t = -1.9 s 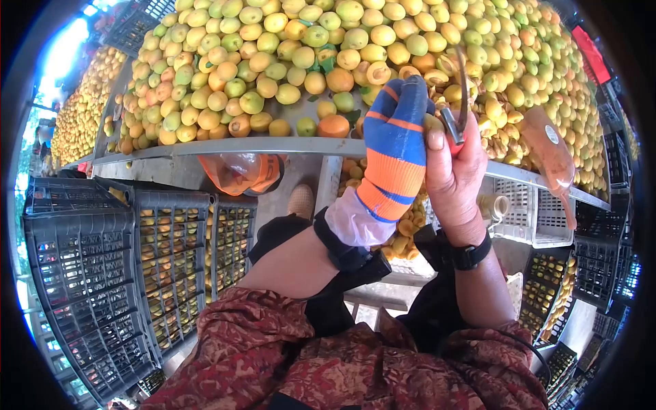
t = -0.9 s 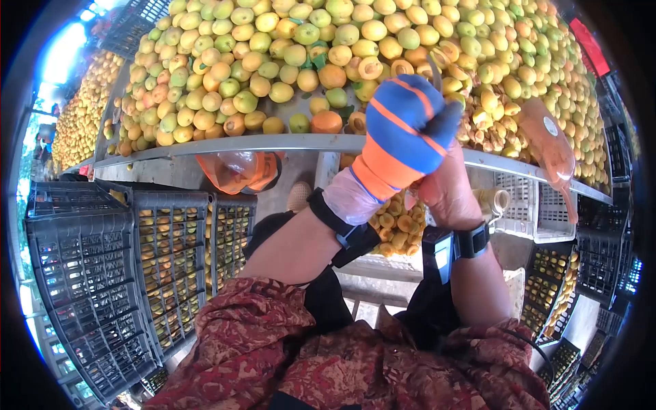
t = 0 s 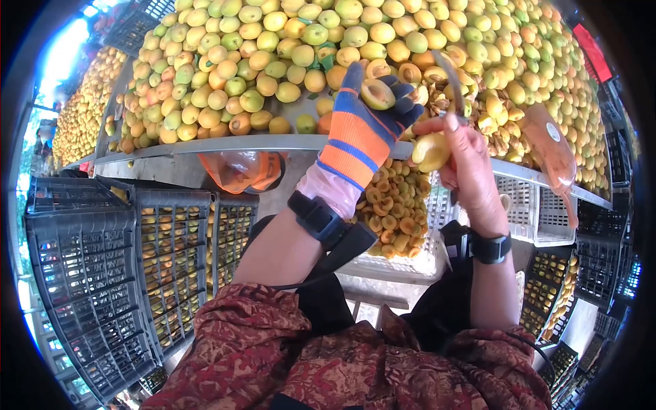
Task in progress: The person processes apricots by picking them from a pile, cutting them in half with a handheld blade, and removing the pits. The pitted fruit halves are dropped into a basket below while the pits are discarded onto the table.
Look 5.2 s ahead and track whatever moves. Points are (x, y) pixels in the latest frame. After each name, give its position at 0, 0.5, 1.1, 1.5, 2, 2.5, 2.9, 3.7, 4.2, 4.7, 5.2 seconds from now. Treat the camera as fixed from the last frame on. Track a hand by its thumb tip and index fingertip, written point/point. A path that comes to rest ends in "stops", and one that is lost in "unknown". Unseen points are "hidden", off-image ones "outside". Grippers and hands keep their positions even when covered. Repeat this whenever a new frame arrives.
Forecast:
red-handled curved knife: (458, 115) (535, 122) (519, 111) (507, 103) (510, 108) (434, 119) (489, 106) (501, 100) (496, 110) (461, 102) (512, 99)
yellow apricot, cut to a half: (377, 94) (431, 135) (432, 148) (433, 157) (434, 161) (424, 148) (416, 139) hidden hidden hidden hidden
left hand: (354, 67)/(394, 76) (421, 101)/(439, 115) (437, 123)/(441, 138) (446, 179)/(449, 150) (445, 192)/(447, 159) (426, 109)/(429, 126) (401, 119)/(423, 131) (385, 103)/(374, 80) (380, 108)/(368, 82) (408, 73)/(428, 77) (416, 77)/(419, 67)
right hand: (445, 117)/(420, 130) (525, 96)/(507, 125) (502, 95)/(494, 123) (478, 88)/(478, 124) (482, 92)/(479, 130) (414, 144)/(428, 139) (456, 108)/(472, 112) (477, 97)/(482, 94) (473, 109)/(477, 107) (432, 111)/(444, 111) (497, 96)/(510, 95)

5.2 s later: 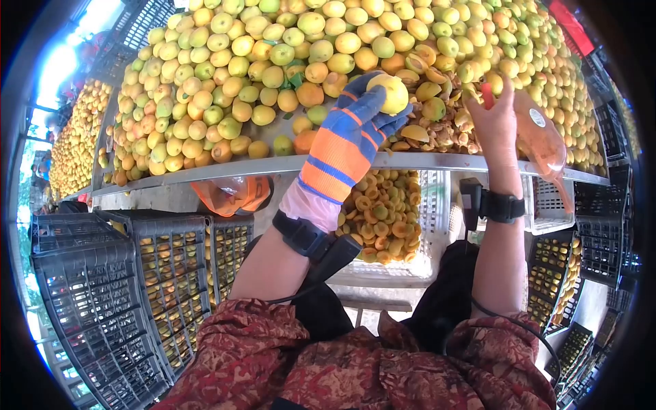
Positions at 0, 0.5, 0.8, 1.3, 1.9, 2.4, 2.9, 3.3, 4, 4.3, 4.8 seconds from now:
red-handled curved knife: (487, 91) (490, 84) (493, 80) (605, 198) (533, 198) (422, 136) (422, 148) (398, 137) (437, 104) (410, 134) (398, 156)
large yellow apricot: (387, 94) (381, 91) (384, 95) (395, 103) (399, 124) (352, 99) (355, 110) (370, 107) (400, 107) (358, 110) (334, 113)
left hand: (374, 88)/(380, 76) (359, 86)/(375, 79) (385, 96)/(379, 78) (390, 99)/(396, 85) (423, 152)/(400, 100) (373, 121)/(350, 76) (374, 137)/(358, 86) (358, 107)/(385, 102) (393, 112)/(392, 87) (316, 86)/(360, 88) (290, 77)/(337, 90)
right hand: (470, 91)/(485, 87) (454, 93)/(476, 80) (470, 92)/(465, 80) (593, 197)/(581, 184) (524, 202)/(507, 201) (418, 143)/(418, 151) (414, 153)/(424, 154) (384, 144)/(399, 153) (423, 110)/(414, 120) (395, 142)/(392, 143) (385, 161)/(398, 163)

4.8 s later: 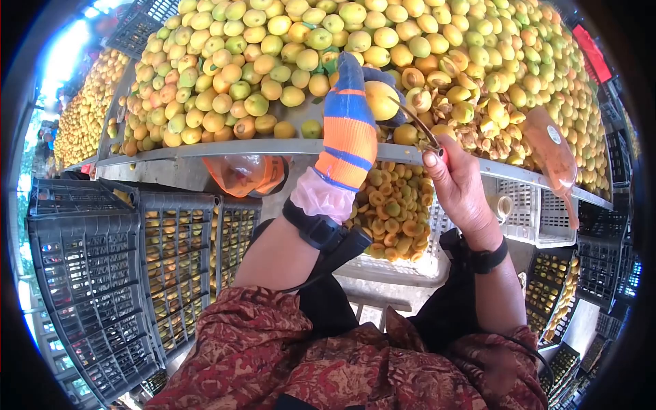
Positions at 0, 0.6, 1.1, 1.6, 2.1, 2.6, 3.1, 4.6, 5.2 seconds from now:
red-handled curved knife: (437, 150) (459, 137) (455, 137) (443, 136) (483, 105) (452, 125) (464, 110) (455, 107) (452, 100)
large yellow apricot: (379, 100) (414, 91) (429, 97) (432, 101) (450, 115) (431, 117) hidden hidden hidden
left hand: (342, 57)/(383, 79) (396, 79)/(419, 77) (438, 104)/(429, 78) (412, 95)/(438, 98) (447, 109)/(443, 91) (401, 82)/(422, 91) (435, 90)/(426, 107) (440, 92)/(435, 108) (439, 101)/(430, 115)
right hand: (426, 152)/(434, 157) (451, 142)/(448, 159) (446, 140)/(445, 156) (435, 141)/(430, 156) (487, 105)/(453, 118) (424, 124)/(446, 110) (455, 107)/(436, 110) (449, 105)/(434, 121) (451, 106)/(424, 110)

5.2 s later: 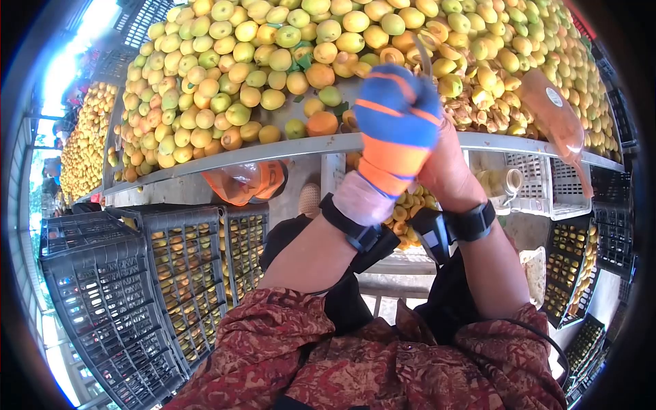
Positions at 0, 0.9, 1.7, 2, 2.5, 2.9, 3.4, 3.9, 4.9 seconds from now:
red-handled curved knife: (427, 74) (442, 48) (434, 65) (518, 69) (500, 61) (440, 85) (543, 88) (535, 81) (466, 79)
large yellow apricot: hidden (352, 95) (383, 83) (378, 70) (377, 68) (408, 88) (430, 112) (442, 127) (413, 116)
left hand: (413, 77)/(405, 95) (316, 70)/(339, 77) (361, 69)/(371, 72) (370, 56)/(372, 58) (360, 54)/(372, 56) (372, 63)/(395, 63) (421, 90)/(427, 87) (432, 102)/(441, 105) (383, 71)/(422, 106)
right hand: (427, 80)/(399, 91) (414, 55)/(416, 55) (399, 67)/(396, 55) (499, 54)/(493, 63) (477, 57)/(469, 60) (406, 90)/(418, 76) (534, 66)/(516, 94) (520, 58)/(505, 91) (433, 88)/(436, 80)

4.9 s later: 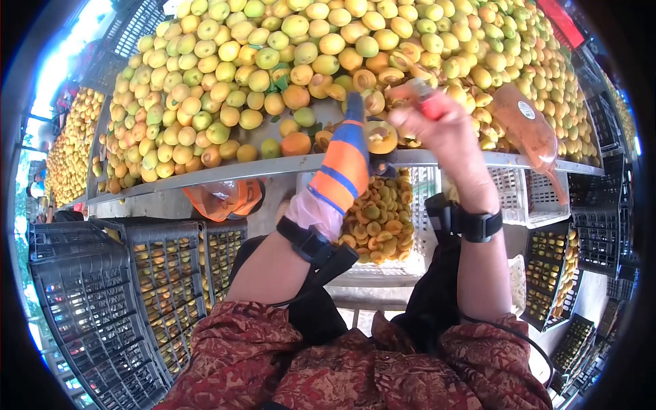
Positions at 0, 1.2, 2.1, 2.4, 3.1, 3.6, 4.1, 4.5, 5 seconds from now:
red-handled curved knife: (428, 100) (416, 60) (377, 96) (491, 90) (478, 87) (466, 94) (466, 95) (453, 95) (440, 92)
large yellow apricot: (380, 136) (389, 189) hidden hidden hidden hidden hidden hidden hidden
greenish cut apricot: hidden hidden (366, 124) (376, 131) (396, 152) (396, 156) (396, 160) (395, 167) (367, 121)
left hand: (352, 95)/(389, 127) (399, 172)/(390, 170) (343, 97)/(370, 98) (357, 96)/(389, 120) (384, 111)/(394, 137) (394, 123)/(401, 145) (397, 139)/(412, 144) (403, 185)/(403, 151) (351, 106)/(357, 105)
right hand: (396, 111)/(400, 103) (404, 55)/(406, 77) (364, 106)/(367, 120) (473, 61)/(470, 102) (463, 65)/(461, 105) (450, 75)/(448, 111) (434, 76)/(438, 122) (433, 80)/(437, 128) (426, 84)/(425, 110)

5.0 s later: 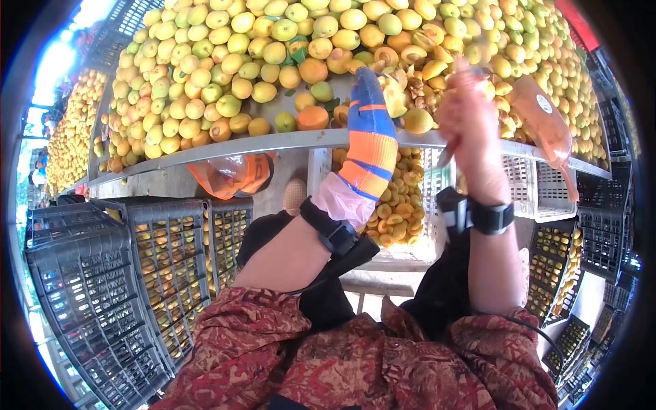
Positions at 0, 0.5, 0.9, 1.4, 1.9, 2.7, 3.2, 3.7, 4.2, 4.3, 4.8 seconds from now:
red-handled curved knife: (472, 74) (433, 86) (439, 81) (449, 76) (476, 68) (449, 97) (418, 103) (517, 89) (515, 96) (506, 85) (532, 105)
greenish cut apricot: (392, 97) (412, 82) (395, 89) (377, 98) (373, 107) hidden hidden hidden hidden hidden hidden
golden apricot half: (417, 121) (417, 121) (417, 121) (417, 121) (417, 121) (417, 121) (396, 119) (420, 125) (423, 134) stops
left hand: (376, 81)/(380, 81) (400, 80)/(411, 71) (415, 97)/(410, 85) (372, 85)/(380, 81) (366, 98)/(384, 95) (408, 183)/(407, 152) (377, 87)/(392, 95) (394, 99)/(420, 110) (405, 105)/(423, 124) (407, 105)/(422, 118) (395, 91)/(425, 118)
right hand: (459, 64)/(455, 90) (412, 95)/(419, 106) (426, 84)/(422, 107) (433, 82)/(417, 77) (459, 68)/(456, 67) (426, 108)/(441, 111) (403, 101)/(394, 119) (504, 64)/(494, 100) (502, 77)/(487, 116) (485, 65)/(476, 101) (520, 68)/(504, 108)

